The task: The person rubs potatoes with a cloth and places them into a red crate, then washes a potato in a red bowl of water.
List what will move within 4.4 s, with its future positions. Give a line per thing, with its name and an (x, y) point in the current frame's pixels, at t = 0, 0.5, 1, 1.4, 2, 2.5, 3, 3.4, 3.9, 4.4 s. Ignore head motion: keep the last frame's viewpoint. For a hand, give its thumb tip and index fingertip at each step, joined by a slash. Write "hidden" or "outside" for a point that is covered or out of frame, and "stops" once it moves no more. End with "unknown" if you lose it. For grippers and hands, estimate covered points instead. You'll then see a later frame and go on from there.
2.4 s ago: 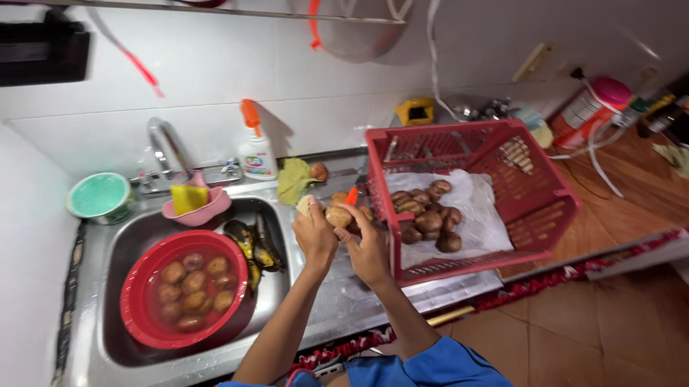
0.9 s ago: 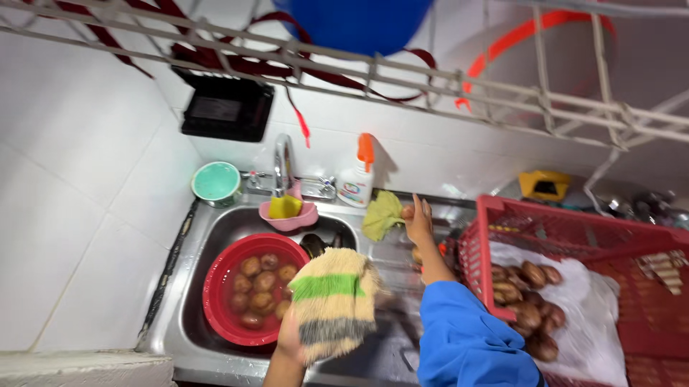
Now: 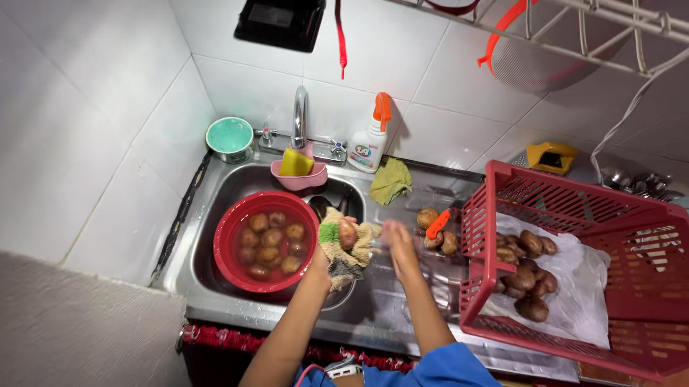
beige cloth with green and grey stripes: (344, 249) (374, 272) (376, 260) (376, 261) (413, 240) (421, 255) (381, 248) (351, 250) (348, 246) (369, 251)
reddish-brown potato: (347, 233) (362, 277) (380, 261) (392, 249) (409, 234) (536, 245) (529, 229) stops
yellow-brown potato: (427, 218) (427, 218) (427, 218) (427, 218) (427, 218) (427, 218) (427, 218) (393, 233) (349, 251) (367, 255)
left hand: (336, 222)/(356, 218) (368, 250)/(378, 252) (370, 241)/(386, 243) (383, 225)/(389, 223) (397, 214)/(408, 232) (415, 202)/(419, 207) (372, 200)/(386, 205) (346, 201)/(357, 199) (360, 236)/(367, 220) (364, 232)/(375, 234)
right hand: (394, 225)/(384, 222) (399, 273)/(392, 260) (388, 254)/(369, 231) (376, 264)/(383, 233) (428, 254)/(445, 230) (523, 246)/(546, 235) (466, 228)/(475, 217) (428, 215)/(428, 208) (370, 228)/(374, 206) (410, 262)/(398, 246)

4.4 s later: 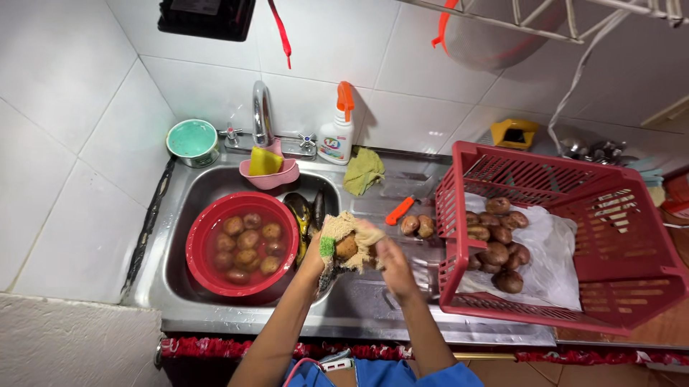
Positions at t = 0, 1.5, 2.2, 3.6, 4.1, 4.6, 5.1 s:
beige cloth with green and grey stripes: (344, 243) (425, 264) (549, 268) (317, 251) (329, 264) (349, 263) (344, 253)
yellow-brown potato: (347, 247) (421, 270) (537, 272) (546, 287) stops
small pinkish potato: (409, 225) (409, 225) (409, 225) (411, 222) (333, 254) (345, 256) (352, 251)
left hand: (337, 224)/(349, 225) (407, 236)/(418, 254) (543, 246)/(538, 257) (310, 239)/(325, 235) (318, 235)/(342, 243) (341, 229)/(361, 243) (335, 222)/(351, 232)
right hand: (386, 249)/(374, 235) (467, 234)/(475, 232) (541, 284)/(559, 251) (401, 226)/(413, 211) (334, 259)/(347, 230) (396, 244)/(388, 239) (356, 258)/(346, 246)

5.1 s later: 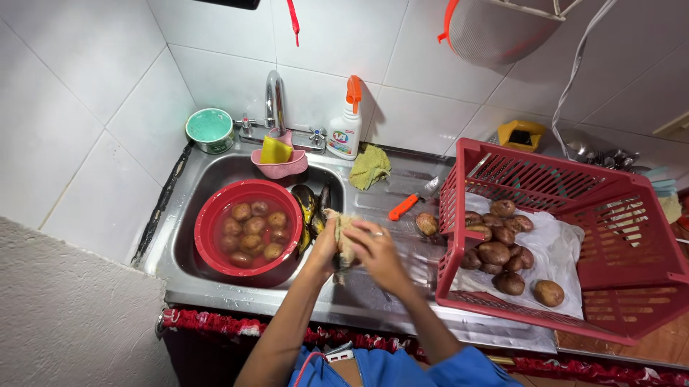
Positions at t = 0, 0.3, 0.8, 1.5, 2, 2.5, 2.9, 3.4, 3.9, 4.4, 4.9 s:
beige cloth with green and grey stripes: (343, 241) (354, 222) (352, 212) (452, 228) (367, 201) (327, 220) (335, 220) (351, 233) (367, 208) (473, 199) (566, 245)
small pinkish potato: (351, 237) (355, 233) (362, 227) (479, 245) (551, 256) stops
oval reddish potato: (426, 224) (426, 224) (426, 224) (426, 224) (426, 224) (432, 228) (344, 227) (339, 238) hidden hidden hidden
left hand: (337, 210)/(352, 223) (349, 210)/(361, 227) (343, 197)/(354, 228) (433, 187)/(433, 192) (334, 192)/(352, 186) (304, 204)/(337, 212) (318, 196)/(353, 210) (323, 208)/(351, 223) (358, 208)/(369, 222) (477, 208)/(469, 197) (542, 224)/(532, 236)
right hand: (354, 243)/(345, 232) (371, 219)/(358, 217) (357, 237)/(360, 210) (525, 230)/(524, 230) (478, 210)/(472, 204) (420, 231)/(424, 218) (368, 220)/(378, 211) (392, 227)/(378, 227) (370, 218)/(368, 210) (485, 210)/(461, 219) (576, 258)/(577, 242)

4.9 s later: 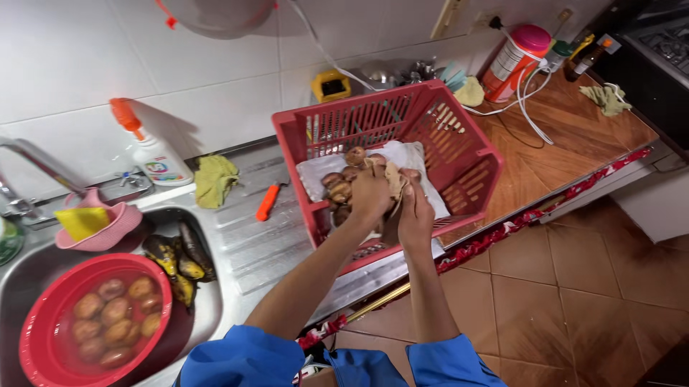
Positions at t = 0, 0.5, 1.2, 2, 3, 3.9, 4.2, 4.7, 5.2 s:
beige cloth with green and grey stripes: (391, 183) (388, 187) (371, 178) (212, 266) (270, 225) (232, 193) stops
oval reddish potato: hidden hidden (405, 190) (404, 206) (404, 206) hidden hidden hidden hidden
large golden potato: hidden hidden hidden hidden hidden (64, 342) (73, 349) (64, 348) (40, 346)
left hand: (382, 164)/(384, 176) (385, 172)/(384, 171) (366, 149)/(365, 180) (153, 271)/(148, 273) (147, 329)/(131, 312) (79, 319)/(88, 329) (89, 347)/(88, 330) (90, 324)/(98, 319) (49, 331)/(52, 324)
right hand: (407, 187)/(404, 171) (400, 188)/(397, 171) (394, 200)/(410, 177) (233, 229)/(230, 221) (269, 242)/(276, 228) (158, 322)/(161, 312) (162, 315)/(174, 314) (66, 331)/(81, 339) (146, 323)/(164, 323)

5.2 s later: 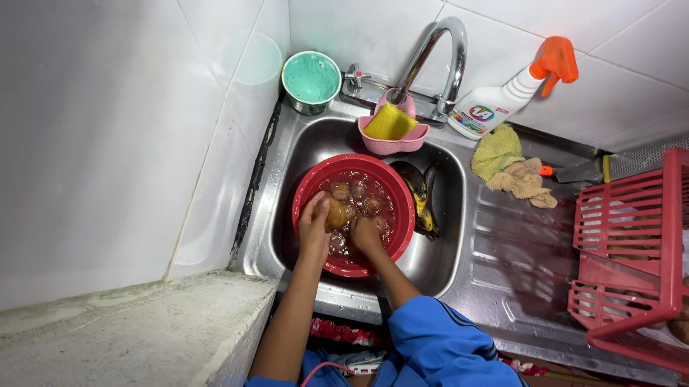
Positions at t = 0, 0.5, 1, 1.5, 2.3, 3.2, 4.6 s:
large golden potato: (334, 214) (341, 223) (340, 213) (332, 208) (386, 213) (506, 218) (506, 218)
left hand: (329, 199)/(322, 190) (338, 206)/(336, 222) (327, 198)/(330, 194) (316, 195)/(320, 190) (375, 199)/(384, 189) (372, 234)/(369, 229) (330, 183)/(340, 192)
right hand: (349, 225)/(356, 232) (337, 201)/(338, 221) (362, 227)/(360, 228) (356, 196)/(356, 208) (381, 219)/(390, 194) (383, 232)/(378, 234) (376, 211)/(380, 220)

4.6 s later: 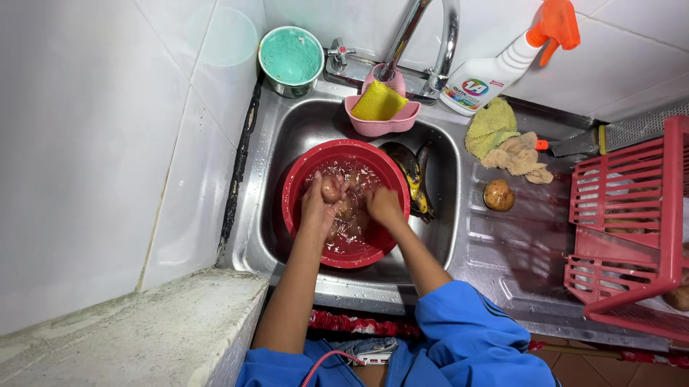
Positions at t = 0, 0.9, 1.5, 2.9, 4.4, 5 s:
small round reddish potato: (331, 190) (342, 201) (342, 204) (472, 209) (494, 216) (494, 216)
oval tan potato: hidden hidden hidden hidden (320, 188) (336, 206)
left hand: (317, 170)/(328, 178) (342, 185)/(337, 185) (354, 190)/(333, 183) (361, 224)/(358, 211) (321, 182)/(312, 173) (334, 180)/(340, 186)
right hand: (367, 195)/(371, 204) (358, 169)/(354, 174) (373, 191)/(373, 194) (459, 212)/(474, 194) (352, 193)/(337, 199) (343, 176)/(339, 181)

